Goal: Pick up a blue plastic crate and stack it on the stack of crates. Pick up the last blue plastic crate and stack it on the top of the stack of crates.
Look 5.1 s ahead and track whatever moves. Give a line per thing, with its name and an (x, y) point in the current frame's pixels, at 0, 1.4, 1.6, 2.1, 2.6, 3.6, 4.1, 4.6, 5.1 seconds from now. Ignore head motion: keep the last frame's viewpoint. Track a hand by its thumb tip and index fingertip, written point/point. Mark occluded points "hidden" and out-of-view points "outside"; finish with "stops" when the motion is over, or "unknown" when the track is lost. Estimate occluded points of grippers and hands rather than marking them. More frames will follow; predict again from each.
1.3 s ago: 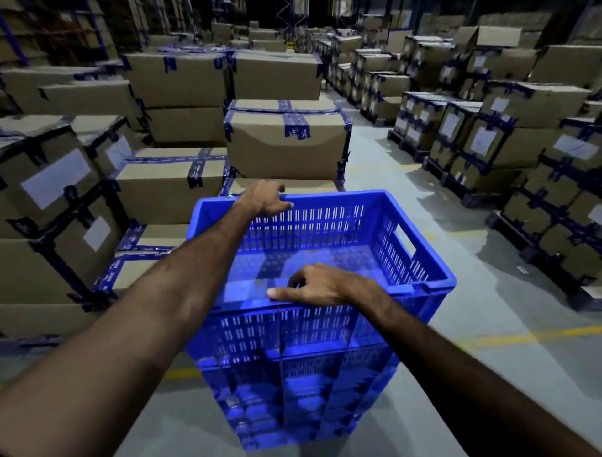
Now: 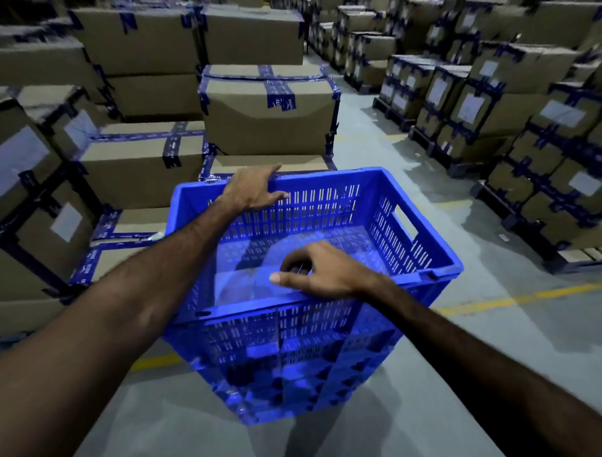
blue plastic crate: (306, 254) (300, 250) (299, 245) (293, 239) stops
left hand: (288, 194)/(276, 164) (191, 252)/(179, 229) (196, 242)/(178, 231) (184, 260)/(161, 239) (245, 407)/(221, 356) unknown
right hand: (271, 274)/(286, 280) (402, 233)/(414, 226) (402, 229)/(414, 222) (428, 234)/(439, 217) (426, 354)/(432, 312) outside unknown

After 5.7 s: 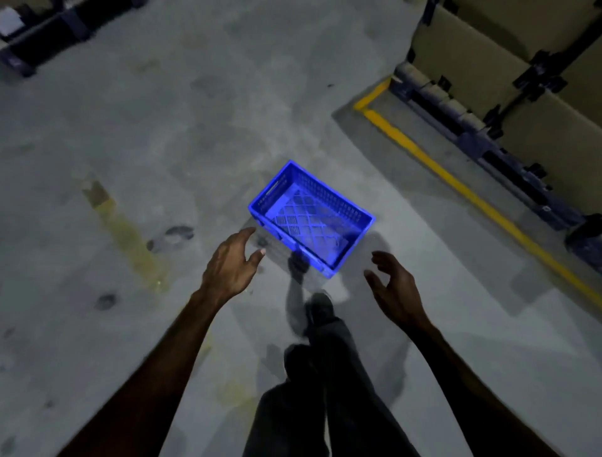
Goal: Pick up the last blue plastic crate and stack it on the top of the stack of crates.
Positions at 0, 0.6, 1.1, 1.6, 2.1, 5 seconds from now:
blue plastic crate: (310, 219) (311, 215) (310, 215) (332, 221) (472, 343) hidden
left hand: (261, 250)/(250, 229) (272, 219)/(258, 215) (269, 222)/(266, 215) (263, 227)/(253, 219) (370, 350)/(337, 308) unknown
right hand: (366, 273)/(374, 256) (333, 253)/(349, 247) (350, 245)/(361, 244) (415, 289)/(424, 268) outside unknown

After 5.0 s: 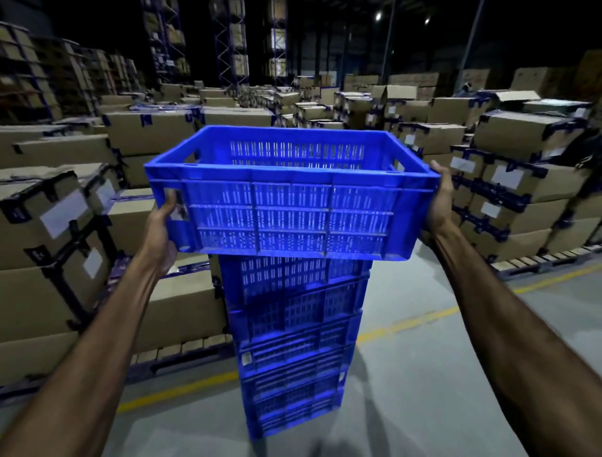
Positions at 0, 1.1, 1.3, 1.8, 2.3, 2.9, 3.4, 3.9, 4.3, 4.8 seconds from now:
left hand: (178, 190)/(189, 191) (225, 194)/(224, 195) (229, 217)/(226, 214) (239, 248)/(223, 227) (242, 259)/(226, 231) (243, 267)/(216, 240) (242, 266)/(224, 239) (240, 265)/(222, 246) stops
right hand: (432, 164)/(400, 174) (392, 160)/(366, 165) (389, 182)/(377, 180) (377, 223)/(374, 215) (378, 222)/(374, 219) (377, 221)/(372, 220) (379, 220)/(373, 215) (379, 221)/(372, 215) (380, 224)/(375, 226) (383, 225)/(382, 228)

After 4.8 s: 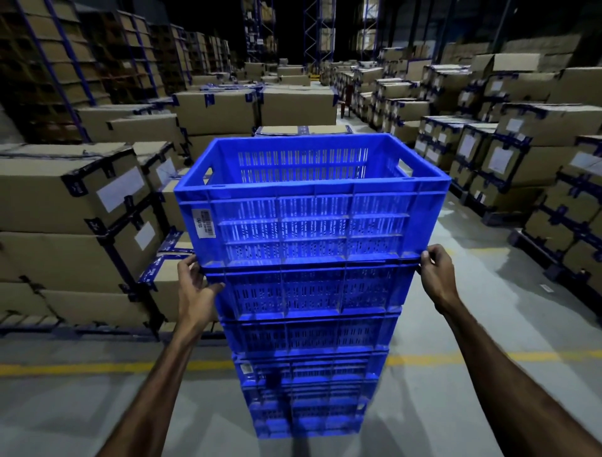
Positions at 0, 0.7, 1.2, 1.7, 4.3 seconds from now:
left hand: (222, 282)/(204, 262) (193, 223)/(189, 217) (295, 132)/(290, 121) (306, 151)/(300, 142) (226, 171)/(216, 163)
right hand: (426, 253)/(421, 258) (393, 252)/(393, 241) (280, 192)/(292, 192) (276, 208)/(302, 204) (392, 166)/(396, 147)

